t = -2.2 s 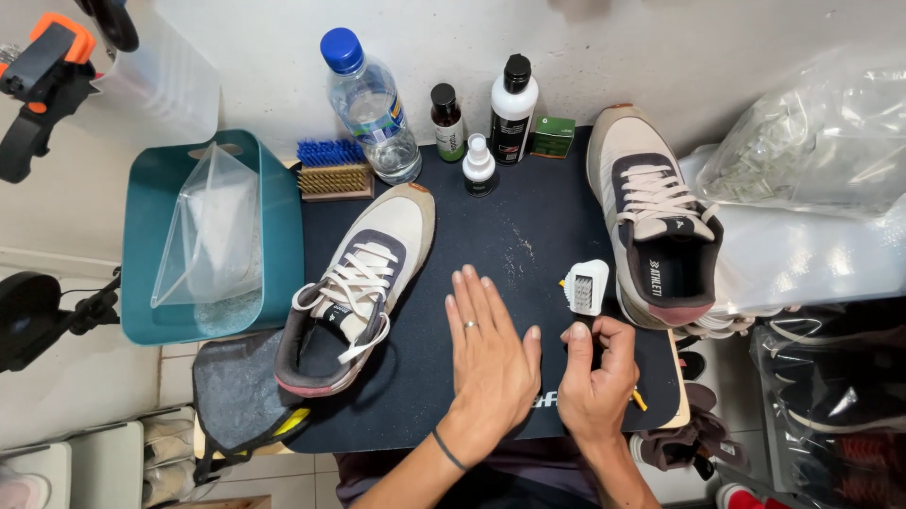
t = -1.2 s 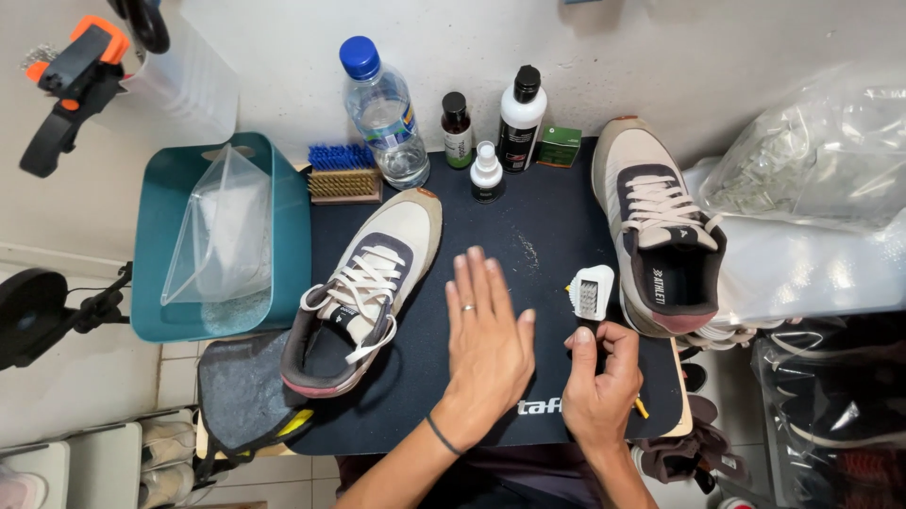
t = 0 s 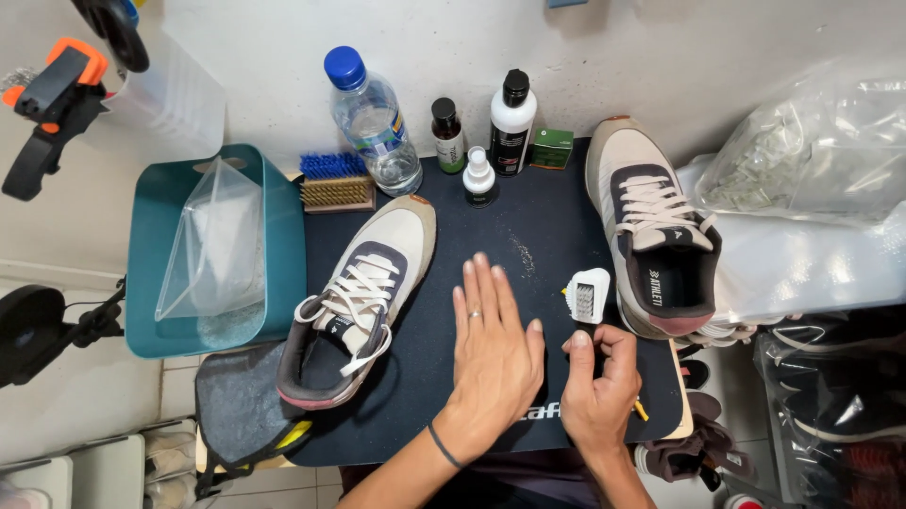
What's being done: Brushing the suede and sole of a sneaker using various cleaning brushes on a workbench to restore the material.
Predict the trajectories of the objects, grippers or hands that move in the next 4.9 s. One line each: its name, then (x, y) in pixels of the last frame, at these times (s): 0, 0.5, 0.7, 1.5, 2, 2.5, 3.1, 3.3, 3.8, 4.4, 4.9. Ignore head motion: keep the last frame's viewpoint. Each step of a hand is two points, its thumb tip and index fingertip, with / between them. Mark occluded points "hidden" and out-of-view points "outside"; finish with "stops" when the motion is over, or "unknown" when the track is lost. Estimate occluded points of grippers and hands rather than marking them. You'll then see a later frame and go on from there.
beige and navy sneaker with gum sole: (360, 303) (360, 303) (360, 303) (365, 284) (389, 315) (384, 312) (372, 320) (376, 321) (392, 318) (424, 308) (359, 334)
white suede brush with black handle: (586, 312) (584, 313) (560, 317) (500, 281) (486, 281) (458, 298) (455, 320) (433, 308) (483, 297) (512, 268) (438, 263)
left hand: (535, 323)/(498, 268) (528, 303)/(541, 273) (531, 304)/(505, 332) (368, 330)/(353, 323) (349, 323)/(341, 344) (355, 326)/(333, 346) (331, 330)/(315, 348) (346, 332)/(326, 352) (362, 347)/(358, 363) (265, 370)/(258, 313) (278, 398)/(228, 295)
right hand: (582, 337)/(588, 342) (579, 336)/(588, 340) (561, 341)/(571, 340) (505, 298)/(503, 292) (497, 296)/(488, 285) (476, 298)/(471, 290) (470, 314)/(468, 300) (454, 332)/(448, 311) (441, 355)/(457, 326) (477, 342)/(468, 303) (450, 332)/(401, 287)

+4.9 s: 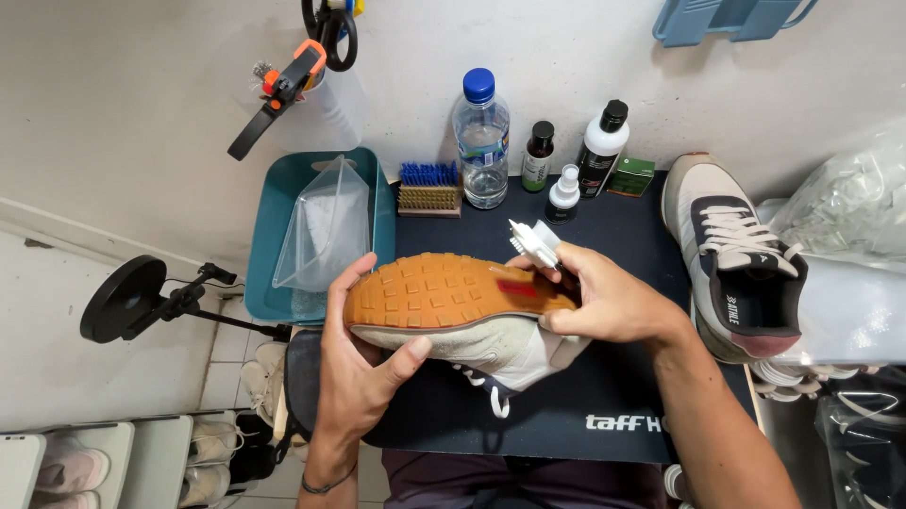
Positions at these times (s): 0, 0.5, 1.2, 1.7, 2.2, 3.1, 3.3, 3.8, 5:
beige and navy sneaker with gum sole: (464, 314) (452, 318) (460, 317) (454, 322) (457, 329) (463, 344) (463, 346) (475, 344) (475, 326)
white suede brush with black handle: (545, 254) (545, 238) (552, 227) (529, 311) (532, 333) (539, 343) (537, 365) (535, 360) (513, 349)
left hand: (425, 342)/(374, 258) (478, 366)/(407, 310) (501, 330)/(458, 290) (492, 341)/(463, 303) (416, 372)/(381, 306) (428, 411)/(416, 349) (425, 419)/(414, 352) (435, 423)/(418, 354) (449, 384)/(424, 340)
right hand: (552, 318)/(507, 274) (532, 304)/(490, 267) (539, 290)/(511, 255) (551, 304)/(549, 308) (551, 333)/(546, 327) (557, 366)/(553, 340) (557, 388)/(552, 359) (552, 388)/(546, 367) (541, 364)/(523, 342)

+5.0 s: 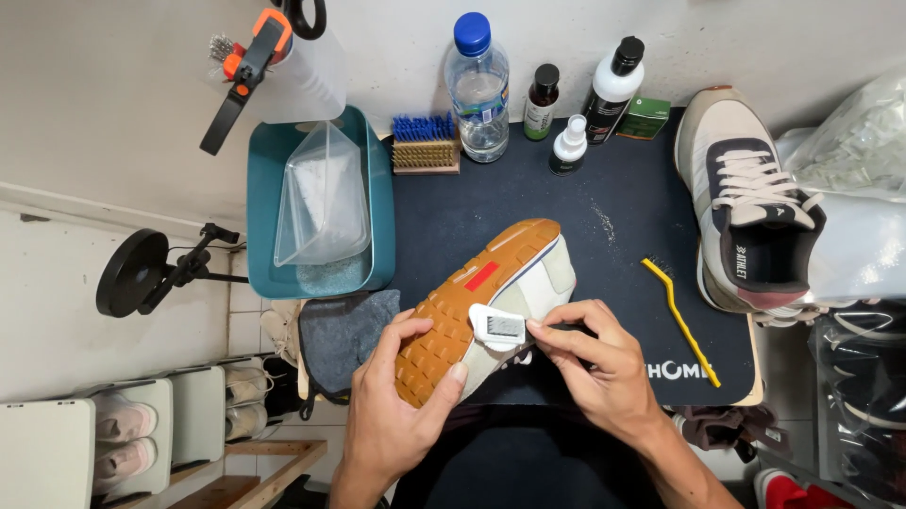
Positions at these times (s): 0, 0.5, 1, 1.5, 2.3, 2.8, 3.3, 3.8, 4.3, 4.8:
beige and navy sneaker with gum sole: (481, 311) (476, 312) (469, 316) (470, 317) (465, 317) (465, 315) (475, 313) (474, 312) (472, 329) (476, 323)
white suede brush with black handle: (520, 329) (518, 331) (510, 345) (545, 293) (526, 317) (530, 304) (503, 351) (506, 335) (521, 321) (543, 298)
left hand: (459, 371)/(432, 327) (446, 363)/(427, 323) (447, 370)/(425, 319) (449, 376)/(424, 326) (443, 368)/(419, 324) (438, 359)/(417, 324) (442, 360)/(421, 326) (435, 362)/(421, 329) (435, 359)/(426, 337) (435, 353)/(427, 329)
right hand: (548, 341)/(530, 324) (544, 345)/(531, 327) (538, 318)/(516, 325) (578, 282)/(556, 282) (553, 309)/(537, 296) (558, 309)/(543, 295) (534, 362)/(517, 342) (539, 345)/(520, 330) (550, 330)/(535, 317) (572, 311)/(559, 293)

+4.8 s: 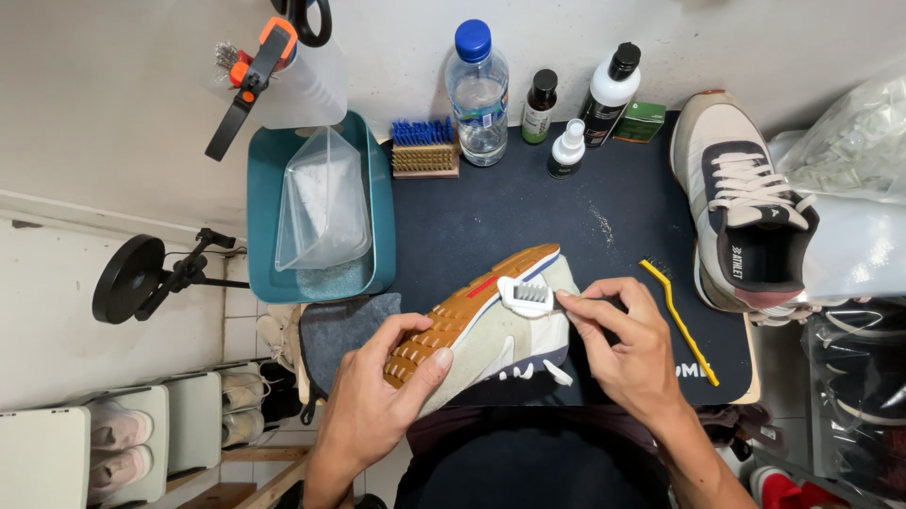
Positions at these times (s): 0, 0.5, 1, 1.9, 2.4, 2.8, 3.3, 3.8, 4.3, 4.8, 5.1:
beige and navy sneaker with gum sole: (481, 325) (483, 327) (478, 329) (520, 330) (532, 290) (493, 279) stops
white suede brush with black handle: (546, 300) (548, 300) (533, 303) (564, 261) (608, 242) (579, 264) (565, 276) (548, 240) (529, 249) (548, 235) (528, 237)
left hand: (442, 355)/(432, 332) (440, 351)/(431, 333) (435, 347)/(430, 337) (486, 310)/(468, 265) (495, 202)/(475, 154) (514, 179)/(517, 156) (510, 172)/(521, 169) (523, 182)/(527, 178) (520, 173)/(519, 177) (516, 175)/(516, 179) (510, 174)/(513, 176)
right hand: (575, 312)/(563, 295) (578, 317)/(566, 299) (561, 319)/(550, 304) (549, 313)/(523, 271) (550, 277)/(541, 245) (528, 291)/(543, 261) (605, 270)/(612, 247) (547, 178)/(549, 118) (532, 206)/(526, 166) (560, 183)/(575, 111) (523, 186)/(538, 131)

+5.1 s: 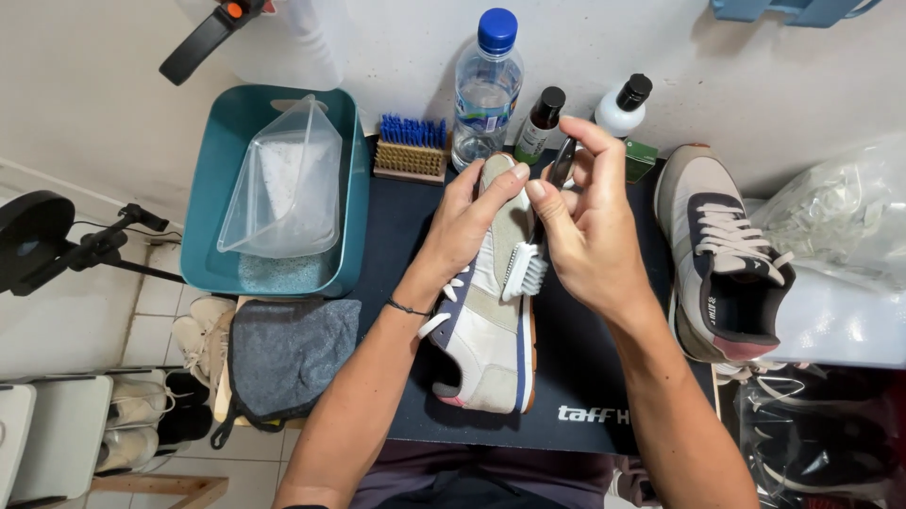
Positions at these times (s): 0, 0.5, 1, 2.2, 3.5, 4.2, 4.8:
beige and navy sneaker with gum sole: (486, 290) (489, 288) (493, 290) (501, 294) (509, 297) stops
white suede brush with black handle: (534, 243) (547, 272) (532, 301) (540, 284) (556, 292) (554, 302) (578, 297)
left hand: (522, 172)/(520, 179) (533, 172)/(523, 177) (534, 174)/(522, 179) (541, 175)/(535, 182) (534, 169)/(540, 180) stops
right hand: (538, 185)/(563, 127) (556, 220)/(576, 155) (532, 261)/(542, 200) (541, 235)/(555, 184) (554, 240)/(562, 191) (555, 250)/(559, 204) (595, 237)/(611, 189)

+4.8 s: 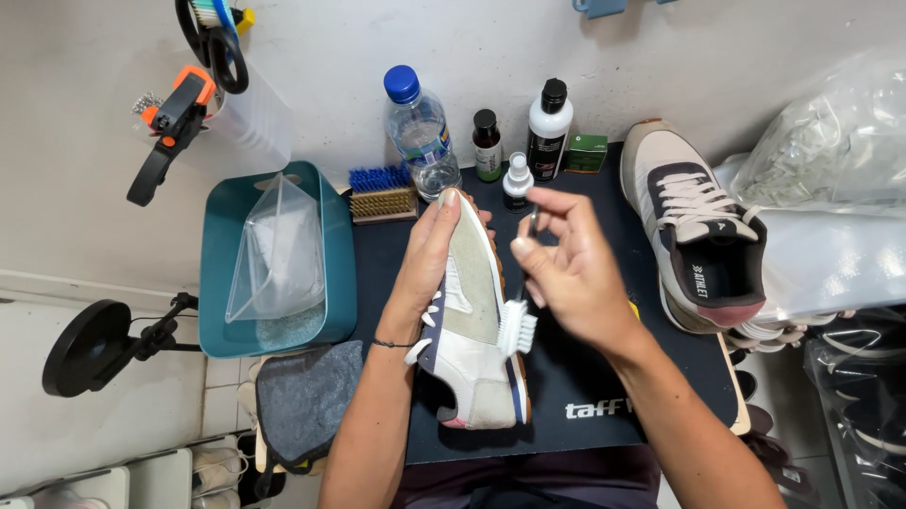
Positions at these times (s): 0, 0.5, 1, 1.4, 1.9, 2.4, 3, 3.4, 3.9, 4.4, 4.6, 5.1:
beige and navy sneaker with gum sole: (471, 311) (473, 309) (459, 322) stops
white suede brush with black handle: (521, 300) (580, 262) (565, 285) (522, 300) (522, 299) (516, 296) (500, 312) (504, 329) (487, 348) (502, 322) (507, 351) (501, 295)
left hand: (458, 192)/(480, 201) (490, 279)/(465, 202) (473, 319)/(453, 211) (464, 327)/(445, 260) (459, 325)/(443, 286) (470, 345)/(423, 289) (457, 340)/(415, 288) (458, 357)/(421, 353) (449, 354)/(424, 330) (451, 353)/(430, 330) (455, 357)/(435, 333) (436, 340)/(424, 329)
right hand: (520, 242)/(530, 194) (646, 239)/(624, 239) (602, 308)/(599, 302) (550, 319)/(557, 313) (532, 312)/(530, 286) (529, 310)/(524, 291) (518, 325)/(509, 314) (523, 342)/(512, 329) (509, 358)/(498, 350) (523, 335)/(514, 326) (528, 349)/(519, 345) (514, 280)/(508, 287)

